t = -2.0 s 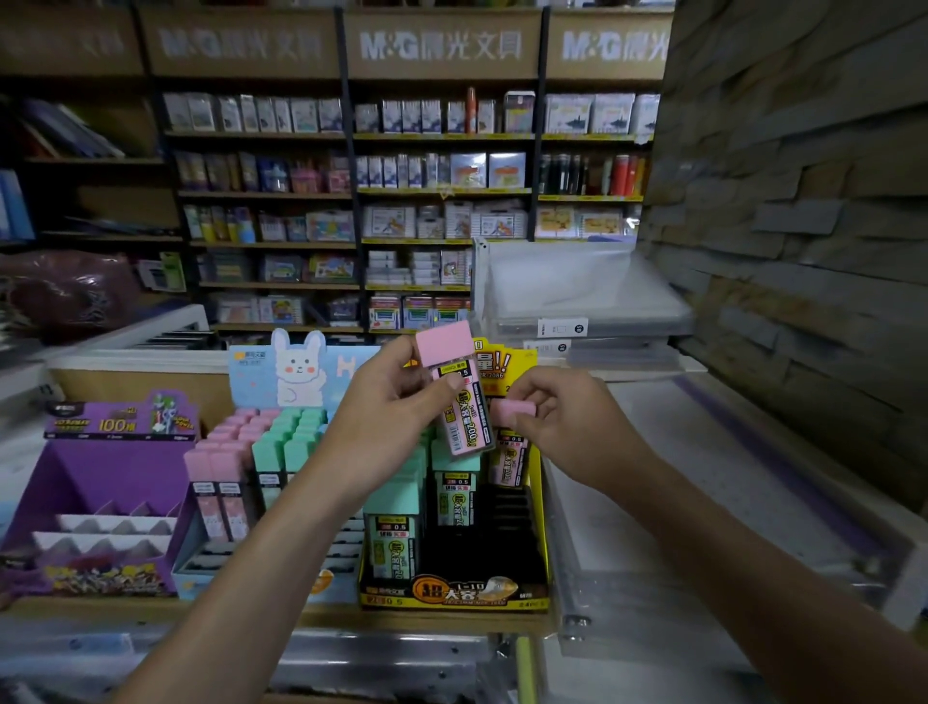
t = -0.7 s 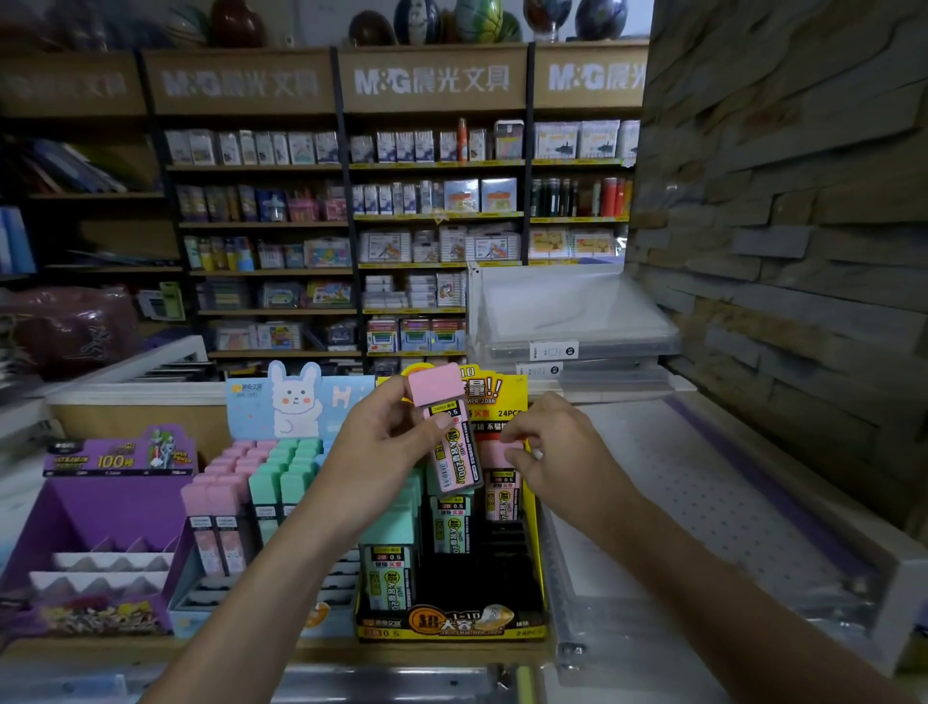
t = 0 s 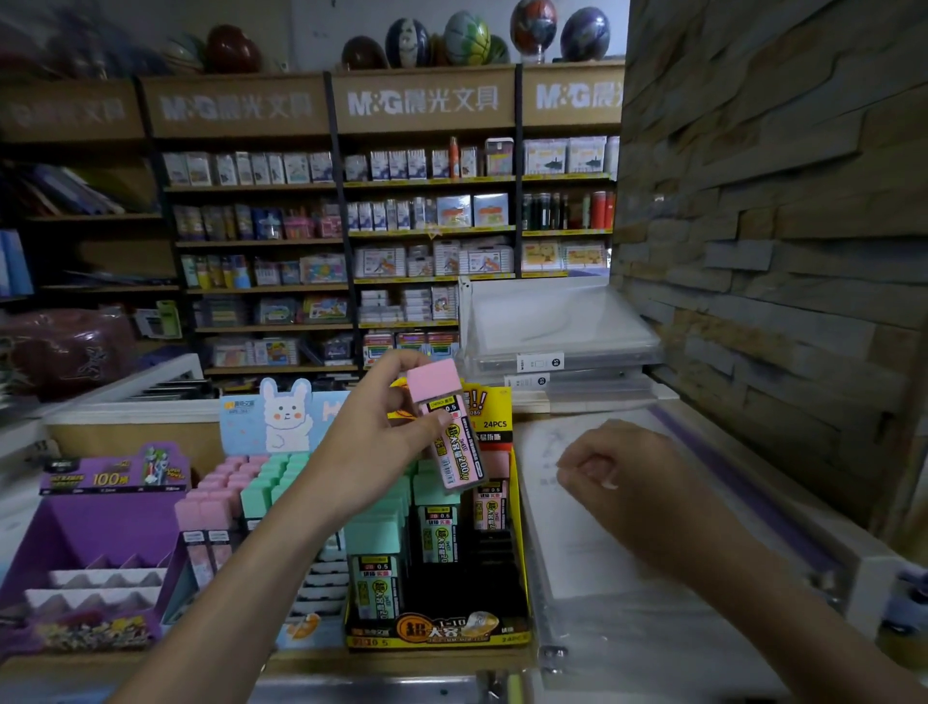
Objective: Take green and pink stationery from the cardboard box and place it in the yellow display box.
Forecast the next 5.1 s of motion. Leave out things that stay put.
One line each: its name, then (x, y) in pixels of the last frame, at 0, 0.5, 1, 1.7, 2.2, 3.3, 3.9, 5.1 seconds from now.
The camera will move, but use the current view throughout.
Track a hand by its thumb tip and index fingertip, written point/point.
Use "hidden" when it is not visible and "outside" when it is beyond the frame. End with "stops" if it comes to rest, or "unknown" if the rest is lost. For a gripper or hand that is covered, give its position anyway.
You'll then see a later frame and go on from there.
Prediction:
pink pencil lead case: (447, 425) (481, 426) (487, 480) (491, 490) stops
left hand: (444, 412)/(438, 375) (472, 413)/(471, 396) (484, 462)/(485, 454) (488, 454)/(492, 460) (483, 460)/(490, 458) outside outside outside
right hand: (561, 471)/(572, 488) (613, 525)/(616, 539) (615, 534)/(615, 538) (613, 533)/(617, 540) (612, 532)/(614, 538) outside outside outside

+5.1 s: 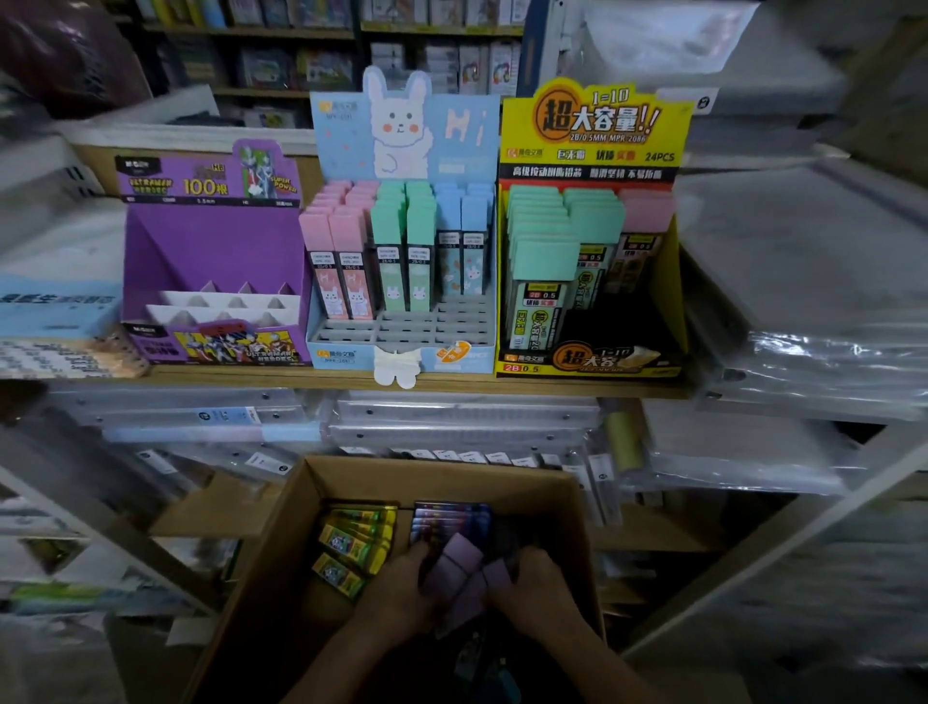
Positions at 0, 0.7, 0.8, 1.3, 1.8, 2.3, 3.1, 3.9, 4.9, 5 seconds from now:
purple pencil lead case: (473, 597) (557, 481) (607, 439) (674, 230) (620, 246) (614, 262) (614, 281) hidden hidden hidden
purple pencil lead case: (450, 570) (462, 469) (478, 436) (557, 263) (550, 225) (563, 202) (643, 146) (625, 254) (608, 273) (608, 272)
left hand: (442, 590)/(444, 536) (468, 478)/(473, 455) (482, 447)/(482, 418) (554, 264)/(559, 247) (541, 234)/(551, 198) (555, 212)/(574, 164) (630, 145)/(648, 44) (627, 220)/(627, 206) (613, 228)/(624, 220) (616, 223)/(625, 222)
right hand: (492, 574)/(502, 577) (557, 454)/(553, 434) (602, 407)/(601, 387) (655, 202)/(664, 189) (613, 225)/(609, 210) (614, 245)/(625, 221) (694, 212)/(696, 210) (763, 265)/(759, 262) stops

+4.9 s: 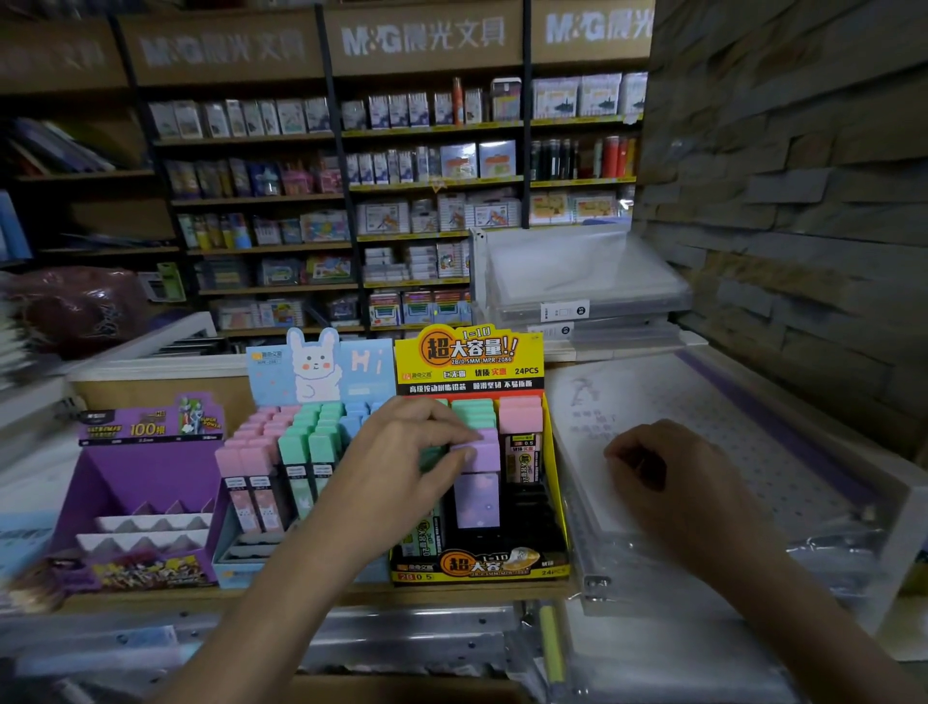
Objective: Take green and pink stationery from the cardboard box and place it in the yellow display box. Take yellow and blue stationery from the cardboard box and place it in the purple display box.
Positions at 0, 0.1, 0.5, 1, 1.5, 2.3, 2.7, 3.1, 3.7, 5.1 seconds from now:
left hand: (471, 446)/(482, 436) (471, 442)/(483, 438) (472, 446)/(482, 438) (430, 451)/(441, 440) (263, 638)/(261, 620) outside outside outside outside outside
right hand: (616, 466)/(609, 463) (617, 465)/(608, 463) (616, 468)/(608, 468) (596, 460)/(585, 447) (343, 647)/(336, 634) outside outside outside outside outside

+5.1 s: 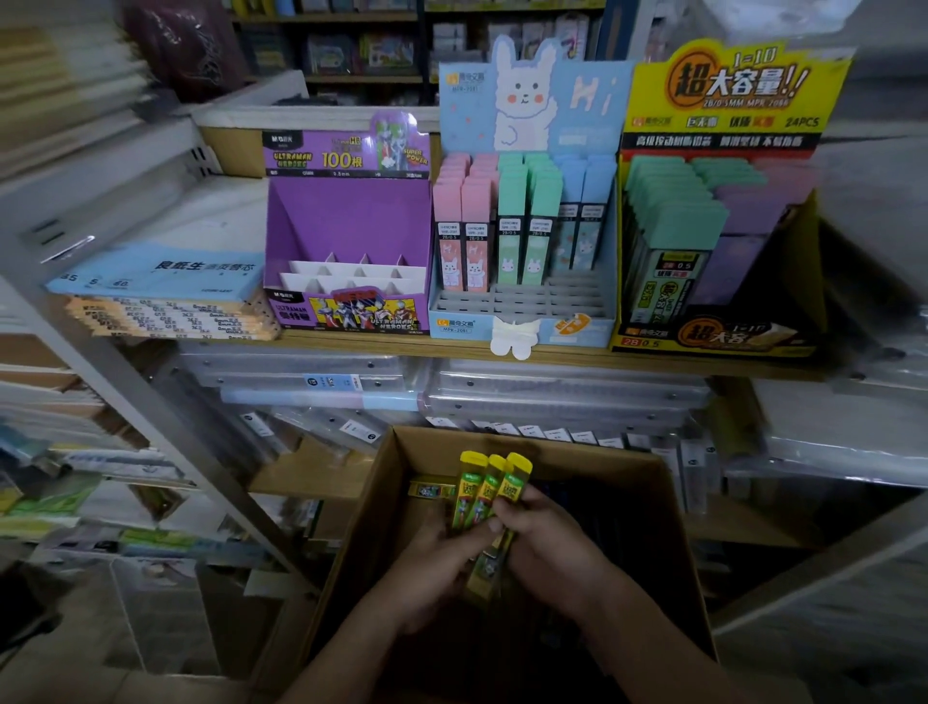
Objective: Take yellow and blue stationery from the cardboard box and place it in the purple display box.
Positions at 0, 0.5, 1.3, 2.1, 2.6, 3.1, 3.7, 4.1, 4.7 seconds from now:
yellow pencil lead tube: (509, 489) (511, 441) (365, 295) (259, 195) (284, 217) (260, 211) (226, 203) (197, 196) hidden
yellow pencil lead tube: (487, 563) (486, 526) (309, 379) (174, 264) (177, 265) (184, 260) (237, 204) (266, 179) (291, 222)
yellow pencil lead tube: (486, 494) (480, 448) (287, 311) (129, 195) (137, 198) (142, 192) (117, 186) (109, 191) (119, 203)
yellow pencil lead tube: (467, 489) (461, 443) (262, 297) (98, 190) (105, 192) (110, 188) (82, 183) (68, 186) (78, 188)
yellow pencil lead tube: hidden hidden hidden hidden hidden hidden (146, 286) (123, 293) (123, 294)
left hand: (504, 520)/(491, 498) (500, 483)/(515, 484) (299, 345)/(336, 350) (148, 215)/(200, 235) (152, 213)/(206, 231) (159, 203)/(209, 221) (137, 198)/(197, 228) (134, 210)/(165, 240) (123, 193)/(164, 234)
right hand: (491, 508)/(474, 489) (492, 456)/(486, 431) (394, 282)/(388, 269) (286, 190)/(269, 172) (299, 214)/(316, 215) (229, 174)/(248, 216) (255, 161)/(271, 191) (281, 160)/(287, 161) (293, 220)/(308, 222)

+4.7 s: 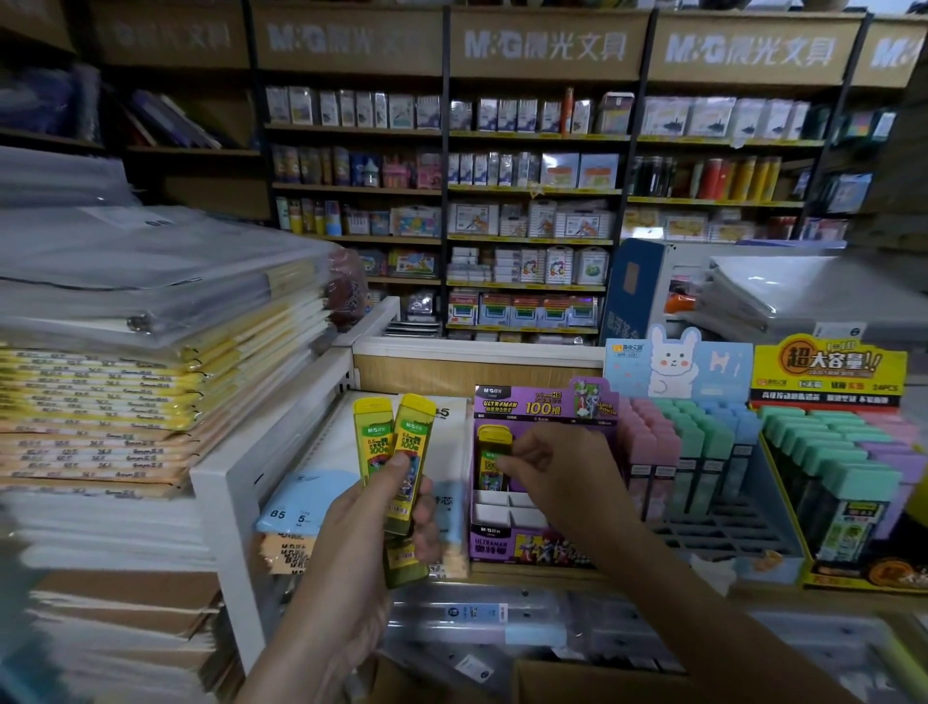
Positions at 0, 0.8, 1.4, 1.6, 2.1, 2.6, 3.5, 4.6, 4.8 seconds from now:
yellow pencil lead tube: (406, 463) (449, 469) (513, 441) (517, 432) (496, 445) (493, 460) hidden hidden hidden
yellow pencil lead tube: (374, 451) (409, 466) (412, 473) (403, 467) (412, 461) (417, 464) (497, 476) (492, 464) (491, 465)
yellow pencil lead tube: (403, 553) (438, 559) (430, 546) (417, 536) (389, 486) (394, 481) (453, 499) (409, 474) (412, 476)
left hand: (415, 457)/(436, 489) (453, 470)/(473, 488) (418, 452)/(464, 491) (408, 448)/(446, 483) (417, 454)/(434, 473) (425, 452)/(437, 473) (471, 458)/(500, 485) (407, 441)/(439, 446) (415, 449)/(439, 448)
right hand: (497, 457)/(510, 459) (508, 433)/(503, 462) (533, 413)/(535, 427) (533, 413)/(543, 420) (504, 433)/(510, 435) (495, 464)/(517, 471) (523, 433)/(531, 445) (501, 446)/(506, 432) (498, 454)/(516, 443)

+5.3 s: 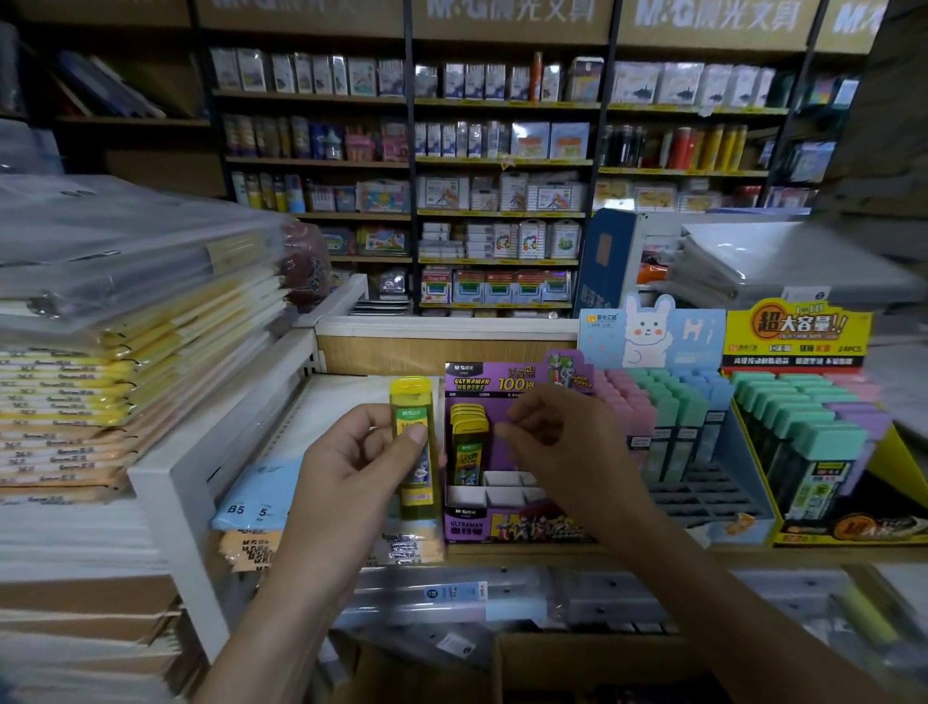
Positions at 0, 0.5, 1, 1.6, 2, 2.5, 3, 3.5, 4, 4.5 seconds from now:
yellow pencil lead tube: (415, 449) (449, 417) (467, 431) (467, 450) stops
left hand: (419, 428)/(430, 423) (450, 401)/(449, 402) (463, 424)/(464, 396) (470, 452)/(454, 405) (464, 449)/(452, 414) (577, 570)/(578, 565) outside/(573, 685) outside/(563, 694) outside outside
right hand: (502, 428)/(510, 426) (545, 485)/(546, 490) (548, 498)/(546, 503) (547, 499)/(545, 502) (575, 489)/(571, 500) (701, 607)/(707, 630) outside outside outside outside

